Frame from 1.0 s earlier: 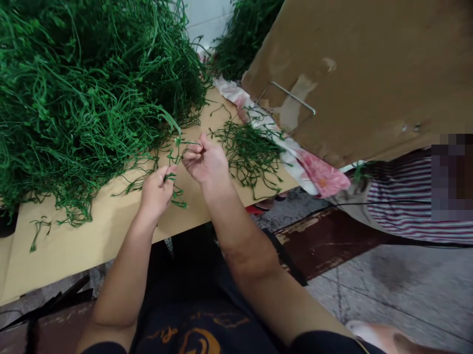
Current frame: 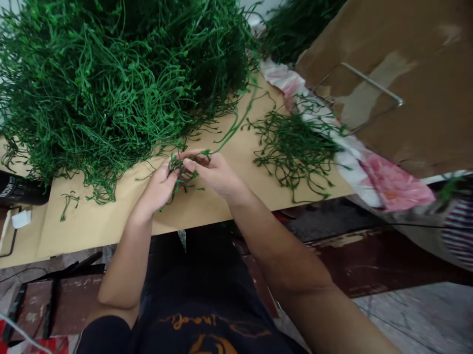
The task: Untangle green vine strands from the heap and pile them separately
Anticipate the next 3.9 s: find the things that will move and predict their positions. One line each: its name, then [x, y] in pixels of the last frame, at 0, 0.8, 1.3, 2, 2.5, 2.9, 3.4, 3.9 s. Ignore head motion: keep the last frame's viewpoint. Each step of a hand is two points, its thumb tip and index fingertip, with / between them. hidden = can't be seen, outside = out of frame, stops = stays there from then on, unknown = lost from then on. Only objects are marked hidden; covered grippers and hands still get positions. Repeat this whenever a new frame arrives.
tangled green vine sprig: [180, 169] [178, 165] [177, 164] [171, 172] [167, 176] [170, 179] [163, 177] [166, 178]
right hand: [182, 161]/[180, 162] [214, 133]/[210, 141] [192, 161]/[202, 151] [178, 163]/[180, 165] [183, 175]/[178, 162] [178, 169]/[185, 181] [196, 181]/[206, 200] [280, 144]/[266, 127]

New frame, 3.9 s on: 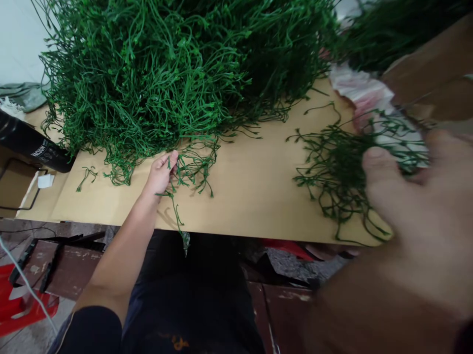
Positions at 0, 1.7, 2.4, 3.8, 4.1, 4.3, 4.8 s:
left hand: [179, 146]/[173, 167] [182, 150]/[184, 169] [183, 152]/[182, 171] [180, 150]/[184, 164] [183, 163]/[188, 165] [188, 166]/[195, 167] [188, 166]/[196, 162]
right hand: [348, 154]/[333, 131] [209, 158]/[208, 175] [387, 116]/[376, 127] [457, 54]/[393, 74] [256, 163]/[269, 149] [190, 172]/[194, 173] [183, 167]/[191, 173]

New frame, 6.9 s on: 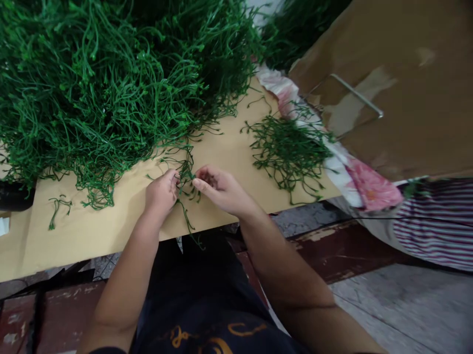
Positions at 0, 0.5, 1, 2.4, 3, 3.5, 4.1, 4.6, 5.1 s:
tangled green vine sprig: [185, 180] [184, 177] [186, 177] [183, 181] [181, 178] [182, 177] [182, 177] [174, 182] [168, 186]
left hand: [174, 178]/[181, 181] [172, 177]/[177, 177] [173, 178]/[178, 180] [175, 178]/[177, 178] [170, 175]/[174, 180] [175, 174]/[176, 167] [178, 175]/[177, 164] [169, 172]/[165, 173] [155, 166]/[152, 173]
right hand: [191, 181]/[196, 183] [201, 198]/[207, 204] [221, 172]/[221, 185] [183, 179]/[187, 182] [257, 134]/[242, 151] [233, 163]/[229, 163] [187, 166]/[189, 179] [184, 171]/[180, 181] [177, 179]/[177, 192]

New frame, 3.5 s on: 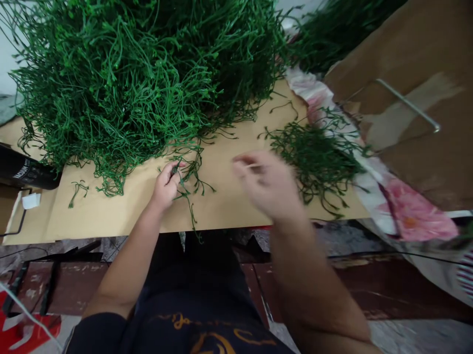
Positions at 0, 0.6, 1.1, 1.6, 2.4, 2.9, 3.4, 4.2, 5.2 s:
tangled green vine sprig: [188, 175] [186, 174] [178, 178] [172, 181] [159, 186] [171, 183] [171, 182] [169, 189] [106, 267]
left hand: [182, 171]/[184, 165] [183, 172]/[184, 162] [175, 168]/[171, 169] [163, 161]/[160, 168] [157, 158]/[153, 166] [168, 161]/[163, 167] [168, 164]/[164, 170] [156, 162]/[154, 167] [114, 250]/[113, 252]
right hand: [236, 165]/[234, 165] [190, 163]/[193, 177] [186, 168]/[184, 177] [179, 174]/[179, 187] [193, 206]/[190, 225] [261, 152]/[244, 144] [176, 174]/[181, 186] [280, 146]/[263, 150] [190, 178]/[192, 172]

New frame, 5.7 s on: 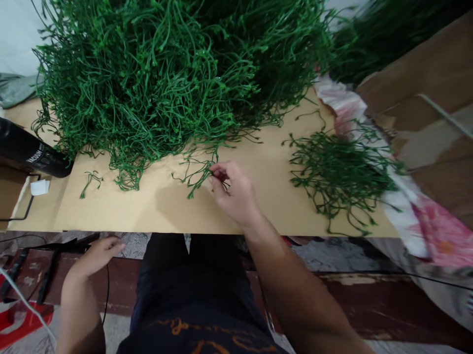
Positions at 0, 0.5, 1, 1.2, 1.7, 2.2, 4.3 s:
small bunch of green vine strands: [200, 172] [189, 183] [178, 187] [172, 186] [187, 172] [176, 180] [194, 174]
left hand: [125, 243]/[123, 249] [190, 207]/[186, 184] [169, 188]/[168, 187] [160, 185]/[158, 182] [166, 184]/[163, 178] [167, 168]/[164, 174] [184, 166]/[176, 179]
right hand: [213, 178]/[210, 172] [182, 213]/[172, 203] [196, 188]/[193, 174] [193, 187]/[193, 191] [201, 181]/[200, 190] [190, 202]/[182, 192] unknown

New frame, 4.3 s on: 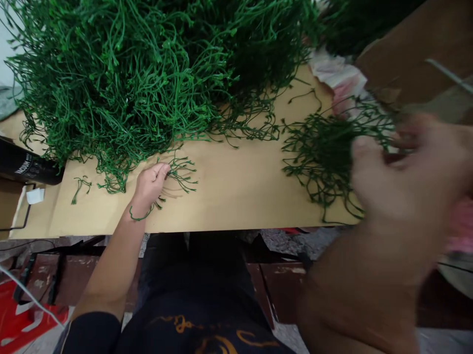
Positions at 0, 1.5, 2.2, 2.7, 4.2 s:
left hand: [168, 166]/[162, 180] [164, 162]/[164, 174] [171, 167]/[173, 166] [168, 161]/[169, 166] [165, 161]/[165, 170]

